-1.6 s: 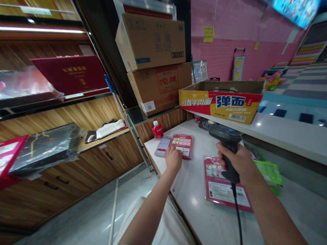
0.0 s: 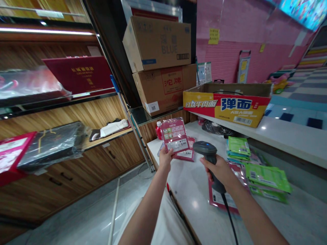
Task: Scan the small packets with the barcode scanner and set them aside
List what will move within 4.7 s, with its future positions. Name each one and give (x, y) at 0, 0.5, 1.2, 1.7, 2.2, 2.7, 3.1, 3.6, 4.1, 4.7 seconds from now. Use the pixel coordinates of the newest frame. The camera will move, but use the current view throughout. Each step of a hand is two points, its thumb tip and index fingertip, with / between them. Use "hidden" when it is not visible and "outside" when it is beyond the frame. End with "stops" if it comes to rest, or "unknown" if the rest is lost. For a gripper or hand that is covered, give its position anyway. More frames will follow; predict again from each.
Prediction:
black barcode scanner: (210, 160) (213, 159) (235, 148) (234, 149) (230, 150) (229, 151) (224, 153) (215, 158) (216, 157) (234, 148)
pink packet: (175, 135) (176, 137) (228, 185) (227, 187) (227, 187) (227, 187) (227, 187) (227, 187) (227, 187) hidden
pink packet: (185, 152) (185, 152) (185, 152) (185, 152) (185, 152) (186, 149) (186, 144) (179, 135) (180, 136) (219, 180)
left hand: (174, 148)/(172, 145) (176, 149)/(173, 147) (209, 189)/(203, 191) (210, 184)/(206, 183) (188, 165)/(187, 157) (181, 159)/(173, 153) (183, 153)/(180, 151) (178, 146)/(175, 144) (179, 146)/(176, 144) (205, 183)/(201, 178)
right hand: (199, 159)/(205, 162) (202, 157)/(207, 161) (222, 146)/(227, 150) (221, 147)/(225, 152) (217, 149)/(222, 153) (216, 149)/(221, 154) (212, 150)/(216, 153) (204, 157)/(211, 160) (205, 155)/(213, 160) (222, 145)/(228, 149)

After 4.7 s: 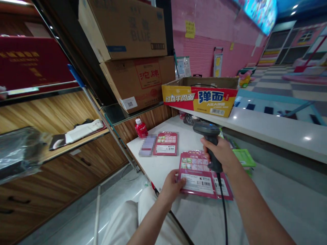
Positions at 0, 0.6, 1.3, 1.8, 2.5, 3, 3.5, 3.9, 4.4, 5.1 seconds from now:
black barcode scanner: (209, 140) (209, 141) (207, 143) (208, 142) (207, 143) (203, 145) (190, 154) (191, 154) (195, 150) (207, 141)
pink packet: (197, 174) (209, 176) (197, 172) (207, 174) (205, 177) (205, 177) (205, 177) (205, 177) (205, 177) hidden
pink packet: (166, 144) (166, 144) (166, 144) (166, 144) (166, 144) (167, 153) (153, 135) (154, 135) (159, 140) (200, 176)
left hand: (187, 177)/(184, 172) (191, 173)/(190, 172) (179, 167)/(176, 159) (188, 170)/(190, 168) (166, 157)/(157, 155) (167, 156)/(164, 156) (156, 146)/(154, 144) (156, 145)/(154, 144) (160, 149)/(157, 147) (190, 171)/(186, 170)
right hand: (199, 139)/(205, 141) (198, 140)/(204, 143) (196, 142)/(202, 146) (197, 141)/(203, 145) (196, 141)/(201, 144) (192, 145)/(197, 147) (180, 155)/(186, 157) (181, 155)/(188, 158) (185, 150)/(191, 152) (196, 141)/(201, 143)

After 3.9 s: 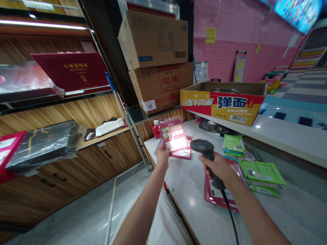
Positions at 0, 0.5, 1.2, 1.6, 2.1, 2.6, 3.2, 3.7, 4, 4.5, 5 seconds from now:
black barcode scanner: (207, 157) (212, 154) (227, 146) (225, 147) (224, 148) (221, 150) (218, 151) (204, 159) (204, 159) (214, 153) (231, 146)
pink packet: (173, 135) (178, 140) (218, 180) (226, 184) (223, 184) (223, 184) (223, 184) (223, 184) (223, 184) (223, 184) hidden
pink packet: (182, 151) (182, 151) (182, 151) (182, 151) (182, 151) (183, 149) (182, 151) (169, 136) (169, 137) (180, 147) (217, 177)
left hand: (172, 145)/(170, 144) (176, 149)/(173, 147) (204, 175)/(200, 174) (212, 178)/(205, 175) (190, 161)/(190, 154) (183, 159)/(176, 156) (179, 152)/(177, 151) (168, 145)/(166, 142) (167, 145)/(166, 143) (174, 151)/(171, 147) (203, 180)/(201, 175)
right hand: (197, 157)/(204, 161) (202, 152)/(208, 155) (214, 145)/(220, 148) (213, 146)/(218, 149) (211, 146)/(217, 149) (210, 147)/(215, 150) (207, 149)/(211, 152) (194, 158)/(199, 160) (194, 158)/(199, 160) (202, 152)/(207, 154) (218, 143)/(223, 146)

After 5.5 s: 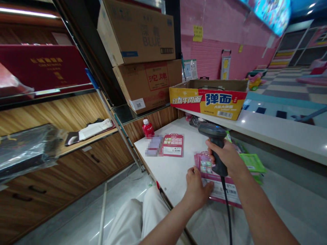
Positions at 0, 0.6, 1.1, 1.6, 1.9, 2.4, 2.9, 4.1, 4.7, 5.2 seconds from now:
black barcode scanner: (215, 142) (213, 144) (211, 145) (207, 147) (199, 153) (197, 155) (214, 145) (214, 144) (205, 148) (201, 152)
pink packet: (172, 145) (172, 147) (174, 152) (175, 149) (160, 137) (159, 138) (179, 153) (214, 177) (213, 180) (213, 180)
left hand: (211, 184)/(200, 168) (186, 165)/(181, 155) (177, 162)/(166, 154) (170, 154)/(166, 152) (159, 147)/(157, 145) (157, 148)/(154, 147) (172, 157)/(170, 152) (209, 185)/(201, 164) (171, 161)/(170, 165) (157, 145)/(155, 139)
right hand: (203, 141)/(209, 144) (201, 143)/(206, 146) (200, 144)/(205, 146) (196, 147)/(201, 148) (189, 154)/(194, 153) (187, 157)/(193, 158) (202, 143)/(207, 146) (202, 143)/(207, 146) (195, 147)/(200, 150) (190, 149)/(195, 152)

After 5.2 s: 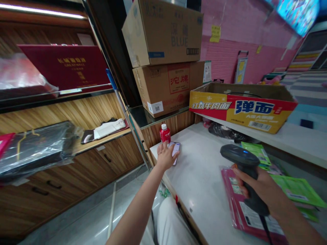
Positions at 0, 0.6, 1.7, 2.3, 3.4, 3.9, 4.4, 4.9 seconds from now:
black barcode scanner: (245, 171) (248, 170) (248, 170) (250, 169) (318, 184) (275, 190) (249, 191) (252, 188)
pink packet: (250, 204) (250, 204) (250, 204) (250, 204) (250, 197) (206, 160) (193, 154) (202, 158)
left hand: (178, 152)/(175, 145) (179, 147)/(174, 142) (178, 151)/(173, 145) (181, 150)/(176, 142) (234, 202)/(217, 177) (199, 165)/(195, 160) (186, 159)/(184, 155) (192, 158)/(190, 153)
right hand: (231, 167)/(234, 170) (233, 166)/(236, 170) (233, 166)/(235, 169) (234, 167)/(237, 169) (297, 177)/(298, 181) (256, 183)/(258, 187) (235, 187)/(241, 194) (237, 182)/(242, 188)

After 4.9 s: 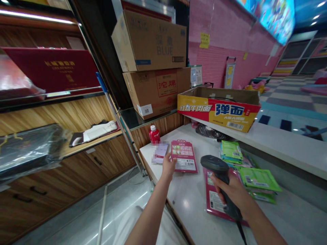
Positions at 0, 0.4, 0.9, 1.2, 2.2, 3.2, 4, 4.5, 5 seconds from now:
black barcode scanner: (221, 180) (222, 179) (223, 179) (223, 179) (223, 180) (231, 177) (248, 170) (240, 174) (217, 181)
smartphone: (160, 153) (160, 153) (160, 153) (162, 152) (134, 129) (136, 123) stops
pink packet: (223, 195) (223, 195) (223, 195) (223, 195) (223, 195) (223, 195) (225, 189) (196, 159) (175, 147)
pink packet: (183, 157) (184, 157) (179, 150) (177, 150) (177, 150) (177, 150) (177, 150) (177, 150) hidden
left hand: (177, 158)/(176, 153) (185, 168)/(187, 162) (186, 165)/(183, 156) (168, 160)/(163, 151) (136, 136)/(127, 140) (186, 165)/(185, 156) (217, 196)/(204, 178) (190, 167)/(188, 163) (172, 156)/(170, 151)
right hand: (209, 175)/(214, 180) (210, 174)/(215, 180) (211, 175)/(217, 181) (212, 175)/(217, 179) (211, 176)/(218, 184) (218, 172)/(224, 180) (234, 165)/(238, 169) (226, 169)/(229, 174) (207, 179)/(211, 183)

